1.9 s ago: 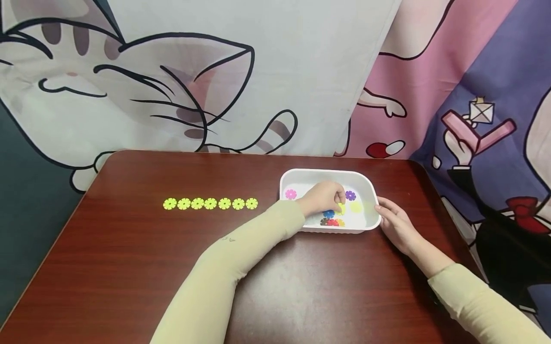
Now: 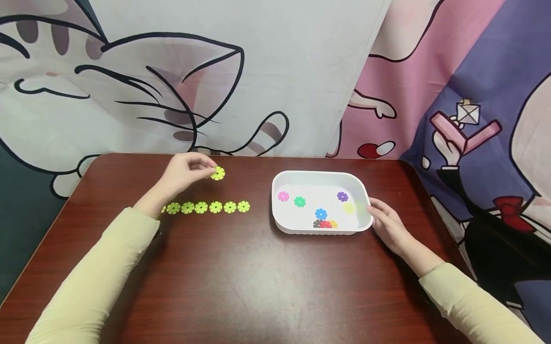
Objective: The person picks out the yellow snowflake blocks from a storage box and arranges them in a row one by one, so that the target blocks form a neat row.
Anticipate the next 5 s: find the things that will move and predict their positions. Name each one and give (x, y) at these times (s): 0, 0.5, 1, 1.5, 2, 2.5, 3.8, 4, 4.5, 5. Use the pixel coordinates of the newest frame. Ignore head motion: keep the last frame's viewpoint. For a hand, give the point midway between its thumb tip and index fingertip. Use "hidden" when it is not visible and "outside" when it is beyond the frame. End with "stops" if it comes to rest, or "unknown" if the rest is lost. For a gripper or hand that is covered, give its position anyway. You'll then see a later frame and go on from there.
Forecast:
yellow snowflake block: (218, 173) (180, 184) (157, 199) (143, 204) (143, 207) stops
left hand: (214, 169) (173, 181) (149, 195) (137, 201) (137, 205) (138, 205) (158, 186) (173, 181) (208, 168) (250, 160)

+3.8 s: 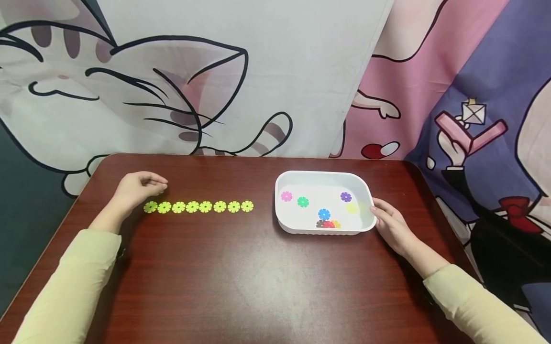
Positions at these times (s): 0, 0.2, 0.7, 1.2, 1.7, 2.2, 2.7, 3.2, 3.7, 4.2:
left hand: (164, 185) (178, 180) (212, 168) (253, 160) (294, 166) (329, 181) (341, 191) (349, 203) (355, 207) (357, 208)

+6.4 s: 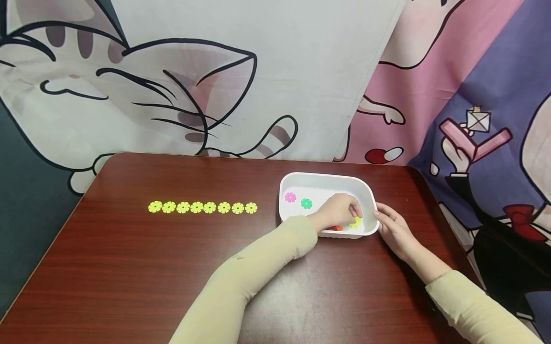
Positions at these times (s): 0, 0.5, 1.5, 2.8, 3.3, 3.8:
yellow snowflake block: (355, 222) (343, 204) (281, 189) (176, 189) hidden hidden
left hand: (357, 219) (346, 201) (280, 182) (169, 186) unknown

